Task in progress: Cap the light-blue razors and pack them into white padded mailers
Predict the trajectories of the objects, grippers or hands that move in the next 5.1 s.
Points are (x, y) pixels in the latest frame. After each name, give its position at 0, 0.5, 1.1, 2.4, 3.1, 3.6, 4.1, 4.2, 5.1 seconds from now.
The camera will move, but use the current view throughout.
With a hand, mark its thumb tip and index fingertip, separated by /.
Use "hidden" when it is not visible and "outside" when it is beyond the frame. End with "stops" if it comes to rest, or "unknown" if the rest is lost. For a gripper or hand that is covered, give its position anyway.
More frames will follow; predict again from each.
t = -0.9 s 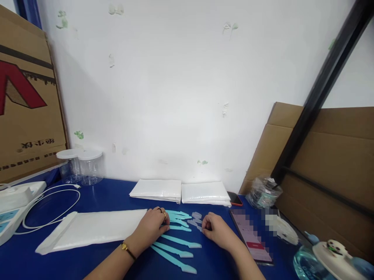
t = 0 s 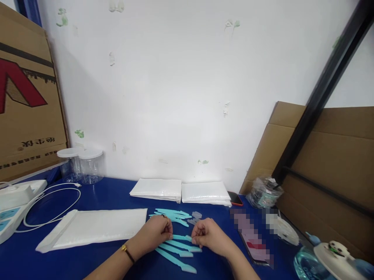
light-blue razor: (176, 220) (176, 220) (176, 220) (176, 241) (176, 241) (176, 241) hidden hidden hidden
light-blue razor: hidden hidden hidden hidden hidden (172, 216) (179, 222) (179, 224) (175, 227)
clear razor cap: hidden hidden hidden hidden hidden (205, 226) (190, 225) (188, 227) hidden
left hand: (171, 236)/(170, 237) (165, 219)/(167, 219) (168, 219)/(168, 218) (167, 222)/(167, 222) (169, 225)/(168, 226) (166, 216)/(168, 215) (170, 221)/(170, 223) (171, 223)/(171, 225) (167, 219)/(169, 221)
right hand: (193, 241)/(194, 242) (198, 225)/(196, 226) (197, 223)/(198, 225) (200, 223)/(198, 225) (193, 228)/(190, 233) (213, 224)/(208, 221) (194, 228)/(192, 228) (192, 229)/(190, 229) (198, 217)/(196, 216)

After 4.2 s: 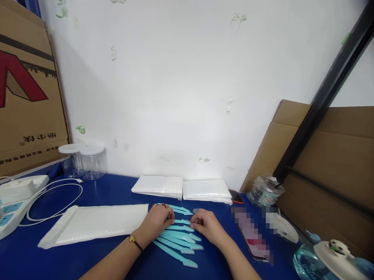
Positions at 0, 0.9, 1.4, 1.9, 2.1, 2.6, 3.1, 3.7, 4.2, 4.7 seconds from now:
light-blue razor: hidden (178, 207) (178, 207) (178, 207) (178, 207) (175, 206) (181, 210) (186, 214) (185, 214) hidden
clear razor cap: hidden hidden (196, 209) (196, 209) (196, 209) (196, 211) (193, 213) (194, 217) (191, 216) hidden
left hand: (172, 220)/(172, 221) (169, 215)/(170, 218) (168, 211)/(167, 218) (168, 211)/(167, 218) (171, 214)/(170, 221) (168, 211)/(174, 207) (176, 218)/(179, 209) (181, 230)/(185, 214) (182, 235)/(184, 214) (179, 263)/(184, 235)
right hand: (193, 225)/(191, 226) (199, 214)/(196, 213) (199, 219)/(196, 219) (196, 221)/(194, 220) (193, 222)/(190, 223) (201, 212)/(198, 214) (197, 215)/(195, 217) (199, 218)/(194, 218) (196, 216)/(191, 217) (186, 260)/(183, 236)

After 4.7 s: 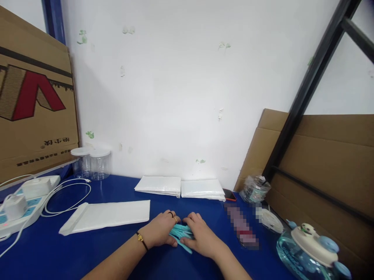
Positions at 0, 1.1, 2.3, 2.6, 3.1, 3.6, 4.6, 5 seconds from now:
white padded mailer: (106, 215) (106, 215) (111, 220) (121, 211) (147, 214) (178, 218) (192, 215) (193, 216)
bunch of light-blue razors: (181, 234) (180, 247) (235, 257) (239, 258) (241, 266) (218, 240) (208, 170) hidden
left hand: (177, 247)/(181, 225) (195, 248)/(193, 242) (116, 245)/(129, 198) (127, 219)/(129, 201) unknown
right hand: (183, 244)/(180, 225) (170, 246)/(167, 211) (218, 244)/(223, 251) (224, 240)/(230, 267) (221, 236)/(219, 258) (183, 228)/(187, 235) (197, 176)/(203, 177) (197, 176)/(202, 180)

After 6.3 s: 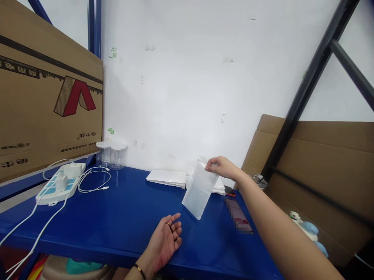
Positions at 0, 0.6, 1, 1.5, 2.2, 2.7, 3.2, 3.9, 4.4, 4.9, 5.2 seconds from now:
white padded mailer: (199, 191) (192, 193) (188, 189) (205, 180) stops
white padded mailer: (167, 177) (167, 177) (167, 177) (167, 177) (165, 175) (163, 175) (171, 194) (175, 185) (171, 180) (166, 172) (164, 172)
bunch of light-blue razors: hidden hidden hidden hidden hidden hidden hidden (192, 205) (184, 204) (181, 204) (180, 203)
left hand: (173, 215)/(178, 213) (178, 205)/(180, 206) (174, 193)/(180, 199) (166, 182)/(172, 187) (166, 183)/(168, 185) (163, 178)/(164, 179) (163, 176)/(158, 173) (172, 165)/(166, 159) (177, 159)/(173, 151) (175, 150)/(171, 141) (171, 149)/(168, 140)
right hand: (206, 168)/(209, 170) (212, 169)/(210, 159) (208, 175)/(204, 179) (219, 175)/(217, 177) (180, 181)/(178, 180) (182, 176)/(178, 173) (190, 211)/(186, 195) (186, 220)/(190, 193) (185, 207)/(184, 197) (184, 210)/(184, 198) (184, 212)/(183, 197)

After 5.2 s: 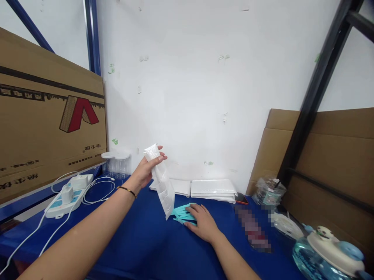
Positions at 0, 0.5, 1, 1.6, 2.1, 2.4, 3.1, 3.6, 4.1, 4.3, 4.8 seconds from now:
white padded mailer: (161, 182) (153, 174) (124, 202) stops
bunch of light-blue razors: (183, 214) (184, 215) (188, 215) (194, 218) (185, 220) (185, 220) (185, 220) hidden hidden hidden hidden
light-blue razor: hidden hidden hidden hidden (192, 203) (190, 201) (182, 191) stops
light-blue razor: hidden hidden hidden hidden hidden hidden (189, 210) (190, 205) (179, 199) (183, 200) (183, 200)
light-blue razor: hidden hidden hidden hidden hidden hidden hidden (185, 213) (185, 213) (187, 213) (176, 199)
left hand: (163, 157)/(162, 147) (156, 153)/(154, 142) (156, 213)/(162, 188) (191, 228)/(194, 210) (184, 211)/(185, 210) (182, 208)/(183, 208) (182, 209)/(180, 209) (182, 201)/(181, 202) (173, 200)/(174, 198) (180, 210)/(179, 208) (173, 200)/(173, 199)
right hand: (187, 224)/(186, 207) (180, 224)/(177, 217) (204, 217)/(204, 197) (201, 233)/(200, 215) (202, 212)/(200, 210) (202, 212)/(202, 212) (199, 213)/(200, 212) (204, 209)/(204, 210) (208, 209)/(209, 209) (201, 215)/(201, 214) (208, 210)/(208, 210)

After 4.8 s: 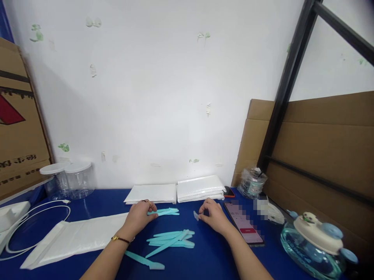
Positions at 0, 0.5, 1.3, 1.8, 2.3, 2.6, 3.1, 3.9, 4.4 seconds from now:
light-blue razor: (171, 233) (176, 229) (171, 217) hidden hidden hidden hidden hidden hidden
light-blue razor: hidden hidden (175, 231) (165, 218) hidden hidden hidden hidden hidden
light-blue razor: hidden hidden hidden (172, 229) (165, 213) hidden hidden hidden hidden
light-blue razor: hidden hidden hidden (170, 233) (170, 233) (174, 233) (163, 213) hidden hidden
light-blue razor: hidden hidden hidden (169, 238) (169, 238) (169, 238) (169, 238) (163, 214) hidden
light-blue razor: hidden hidden (172, 246) (172, 246) (172, 246) (172, 246) (172, 246) (172, 246) (172, 231)
left hand: (157, 216)/(156, 213) (165, 228)/(163, 229) (170, 237)/(168, 233) (163, 224)/(164, 218) (159, 215)/(159, 214) (166, 229)/(165, 225) (157, 217)/(157, 215) (160, 220)/(159, 215) (164, 232)/(162, 230)
right hand: (199, 217)/(199, 217) (193, 227)/(194, 229) (185, 232)/(187, 230) (189, 223)/(190, 222) (193, 217)/(195, 218) (186, 233)/(189, 229) (195, 219)/(198, 217) (194, 223)/(197, 222) (191, 235)/(195, 233)

